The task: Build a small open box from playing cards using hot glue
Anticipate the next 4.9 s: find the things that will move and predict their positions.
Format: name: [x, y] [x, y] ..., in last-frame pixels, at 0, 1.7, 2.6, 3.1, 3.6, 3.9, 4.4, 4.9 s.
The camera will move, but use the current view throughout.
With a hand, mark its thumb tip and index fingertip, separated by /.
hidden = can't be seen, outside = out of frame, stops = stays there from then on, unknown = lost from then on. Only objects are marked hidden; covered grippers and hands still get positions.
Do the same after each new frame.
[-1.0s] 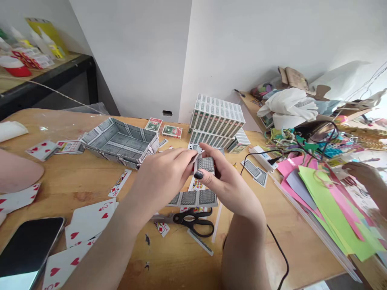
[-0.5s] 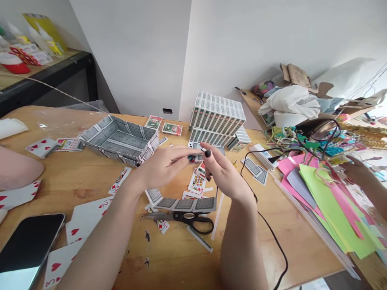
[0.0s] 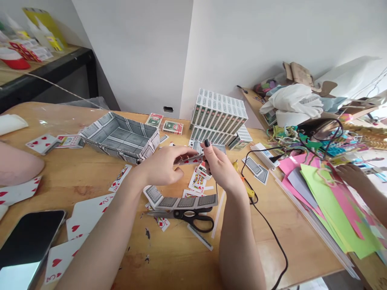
strip of joined grey-backed playing cards: [177, 201] [188, 179] [171, 191] [166, 207] [165, 208] [163, 211] [167, 203] [168, 208]
yellow hot glue gun: [249, 191] [249, 191] [249, 191] [249, 191] [249, 191] [249, 191] [249, 191] [233, 176]
left hand: [179, 170]/[201, 154] [200, 168]/[205, 158] [189, 157]/[194, 147] [186, 150]/[191, 149] [189, 146]/[188, 144] [184, 147]/[184, 148] [159, 134]/[160, 132] [154, 136]/[150, 133]

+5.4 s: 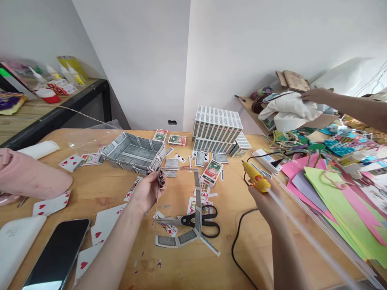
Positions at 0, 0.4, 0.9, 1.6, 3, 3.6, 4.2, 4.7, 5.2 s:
strip of joined grey-backed playing cards: [175, 240] [171, 244] [168, 249] [166, 266] [179, 284] [181, 283] [181, 286] [178, 289] outside
yellow hot glue gun: [256, 177] [225, 187] [212, 187] [207, 175] [203, 175] [204, 181] [206, 178] [211, 182] [213, 187]
left hand: [160, 173]/[160, 172] [162, 169]/[166, 178] [167, 183]/[169, 177] [170, 196]/[173, 184] [176, 199]/[176, 188] [175, 191]/[179, 191] [178, 212]/[182, 193] [175, 215]/[181, 196] [174, 217]/[182, 196]
right hand: [249, 187]/[251, 180] [214, 196]/[210, 194] [200, 195]/[200, 201] [202, 181]/[204, 180] [206, 190]/[208, 189] [206, 187]/[206, 185] [207, 189]/[210, 187] [210, 192]/[216, 189] [217, 194]/[223, 188]

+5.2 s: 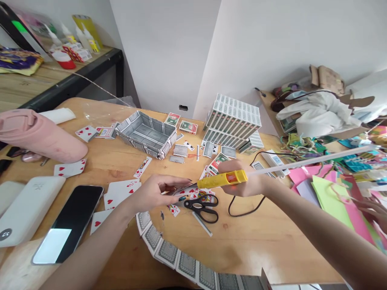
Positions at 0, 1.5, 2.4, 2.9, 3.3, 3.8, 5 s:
yellow hot glue gun: [223, 179] [225, 179] [227, 175] [229, 175] stops
left hand: [181, 200]/[190, 182] [183, 199]/[191, 182] [183, 195]/[190, 179] [182, 194]/[189, 179] [183, 191]/[188, 176] [184, 195]/[190, 178] [184, 195]/[189, 178]
right hand: [225, 186]/[233, 182] [231, 188]/[235, 182] [229, 185]/[235, 179] [233, 186]/[238, 183] [235, 184]/[240, 181] [229, 185]/[236, 184] [235, 188]/[239, 185]

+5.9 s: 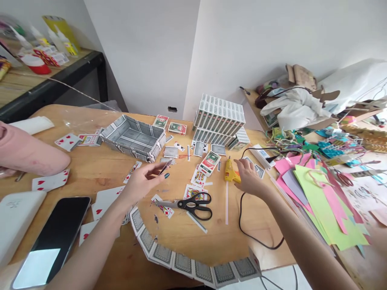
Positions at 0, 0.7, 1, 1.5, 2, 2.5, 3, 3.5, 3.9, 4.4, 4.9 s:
strip of joined grey-backed playing cards: [181, 263] [170, 245] [166, 234] [159, 224] [161, 229] [166, 232] [166, 230] [165, 228] [167, 227] [168, 221] [170, 209]
left hand: [167, 175]/[168, 164] [158, 170]/[158, 161] [157, 174]/[157, 162] [153, 175]/[156, 168] [155, 177]/[162, 171] [166, 181]/[172, 169] [169, 182]/[172, 169] [171, 182]/[174, 167] [170, 183]/[175, 168] [171, 187]/[175, 168] [172, 192]/[178, 172]
right hand: [235, 181]/[232, 165] [221, 267]/[213, 261] [227, 206]/[217, 208] [191, 165]/[197, 159] [187, 152]/[182, 148] [193, 161]/[182, 158] [191, 166]/[178, 160] [189, 167]/[177, 158] [189, 168]/[182, 161] [191, 176]/[188, 166] [191, 184]/[189, 167]

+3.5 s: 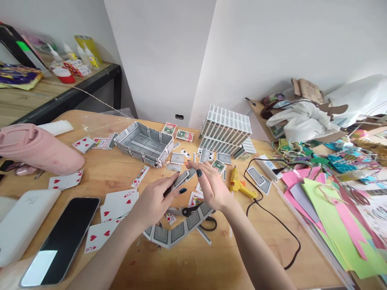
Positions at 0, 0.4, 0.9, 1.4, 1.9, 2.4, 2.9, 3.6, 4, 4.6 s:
strip of joined grey-backed playing cards: [172, 234] [174, 233] [177, 227] [179, 214] [174, 214] [174, 212] [168, 216] [172, 217] [181, 227] [189, 208]
left hand: [180, 188]/[182, 174] [179, 189]/[183, 174] [180, 193]/[184, 174] [181, 198]/[186, 178] [180, 193]/[187, 181] [182, 192]/[188, 183] [183, 194]/[186, 192] [192, 191]/[192, 195] [196, 191]/[195, 194] [194, 177]/[193, 180]
right hand: [198, 174]/[186, 164] [198, 176]/[191, 168] [201, 183]/[196, 173] [200, 191]/[197, 174] [195, 200]/[195, 180] [194, 202]/[193, 187] [193, 211]/[194, 196] [202, 199]/[201, 189] [209, 188]/[203, 188] [202, 174]/[200, 182]

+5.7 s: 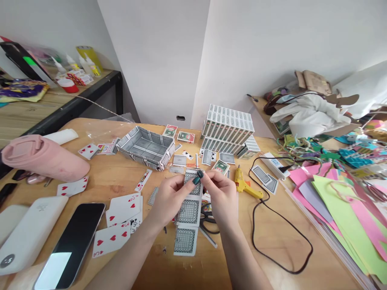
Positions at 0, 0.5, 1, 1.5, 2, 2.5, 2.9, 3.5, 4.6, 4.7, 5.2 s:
strip of joined grey-backed playing cards: [188, 212] [187, 210] [192, 206] [198, 190] [201, 180] [191, 227] [181, 219] [178, 223] [176, 228] [176, 228] [181, 228]
yellow hot glue gun: [244, 184] [244, 184] [244, 184] [244, 184] [244, 184] [244, 184] [244, 184] [242, 181] [256, 179] [256, 183] [256, 182]
left hand: [195, 177]/[192, 192] [193, 185]/[185, 202] [194, 184]/[191, 185] [190, 225]/[191, 202] [194, 223]/[194, 220] [168, 181]/[167, 167] [161, 173]/[165, 171] [161, 177]/[166, 173] [160, 180]/[164, 180] [160, 179]/[166, 178] [165, 180]/[170, 174]
right hand: [201, 173]/[200, 183] [202, 174]/[201, 183] [197, 174]/[201, 184] [220, 153]/[219, 161] [212, 178]/[213, 176] [209, 179]/[202, 177] [201, 185]/[195, 175] [249, 195]/[244, 180] [256, 195]/[255, 185] [255, 194]/[252, 188] [241, 182]/[234, 173]

